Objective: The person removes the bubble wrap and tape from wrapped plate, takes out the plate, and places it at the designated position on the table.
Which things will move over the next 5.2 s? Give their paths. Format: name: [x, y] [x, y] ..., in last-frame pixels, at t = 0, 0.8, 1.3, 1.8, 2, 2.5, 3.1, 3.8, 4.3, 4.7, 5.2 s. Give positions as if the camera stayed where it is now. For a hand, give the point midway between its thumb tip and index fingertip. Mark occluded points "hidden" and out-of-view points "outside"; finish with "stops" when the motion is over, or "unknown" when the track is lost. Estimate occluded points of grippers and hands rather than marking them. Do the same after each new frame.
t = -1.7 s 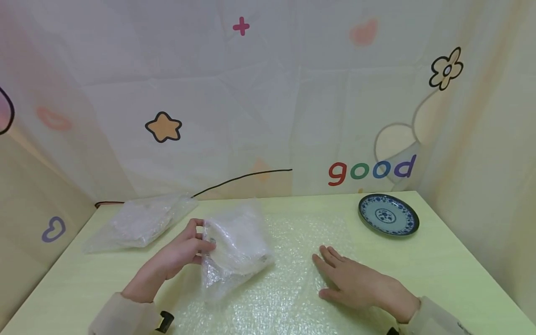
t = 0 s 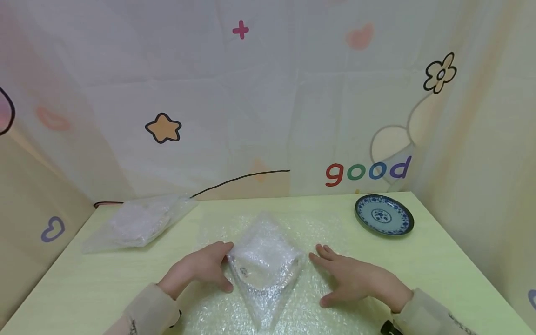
left hand: [239, 266] [238, 263] [239, 265] [258, 250] [258, 252] [260, 251] [266, 248] [265, 255] stops
right hand: [314, 270] [313, 271] [313, 272] [311, 269] [309, 260] [297, 255] [293, 258] stops

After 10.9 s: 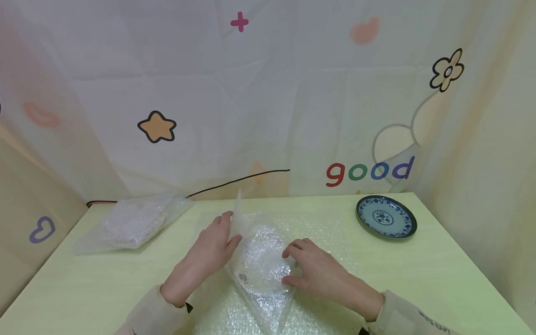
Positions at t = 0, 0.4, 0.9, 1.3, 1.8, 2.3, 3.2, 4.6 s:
left hand: [240, 222] [237, 220] [231, 214] [231, 216] [237, 228] [253, 242] [265, 247] [245, 253]

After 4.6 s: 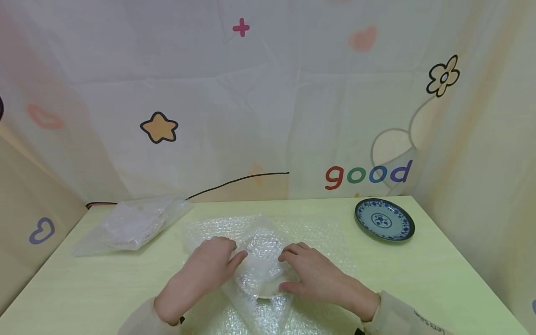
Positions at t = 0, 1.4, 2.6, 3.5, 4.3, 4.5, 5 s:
clear bubble wrap sheet: [255, 270] [251, 270] [246, 271] stops
left hand: [244, 254] [231, 265] [223, 278] [215, 285] [225, 267] [226, 263] [230, 263]

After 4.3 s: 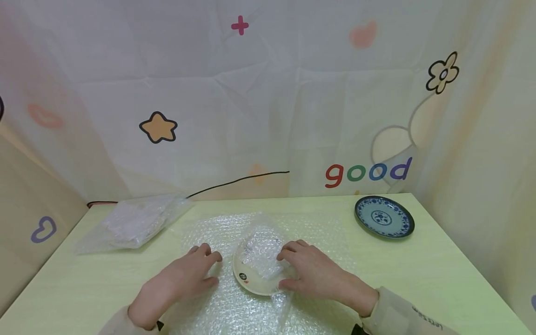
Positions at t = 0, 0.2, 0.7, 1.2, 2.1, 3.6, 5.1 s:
clear bubble wrap sheet: [243, 270] [243, 270] [243, 269] [245, 269] [247, 267] [251, 262] [255, 262]
right hand: [280, 267] [281, 266] [280, 263] [283, 255] [284, 239] [292, 220] [296, 228]

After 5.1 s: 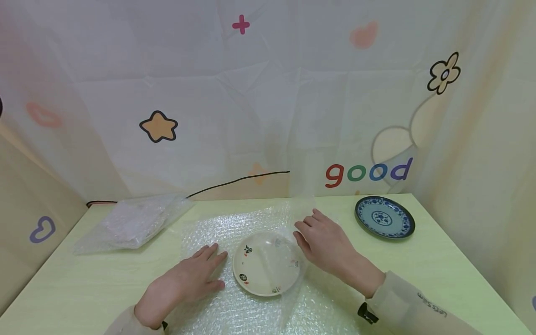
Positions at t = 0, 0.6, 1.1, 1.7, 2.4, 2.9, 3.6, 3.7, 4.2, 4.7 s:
clear bubble wrap sheet: [255, 262] [257, 263] [258, 263] [259, 264] [260, 265] [261, 265] [264, 267] stops
right hand: [297, 229] [304, 232] [306, 233] [306, 235] [303, 237] [301, 243] [306, 258] [308, 259] [313, 261] [320, 263]

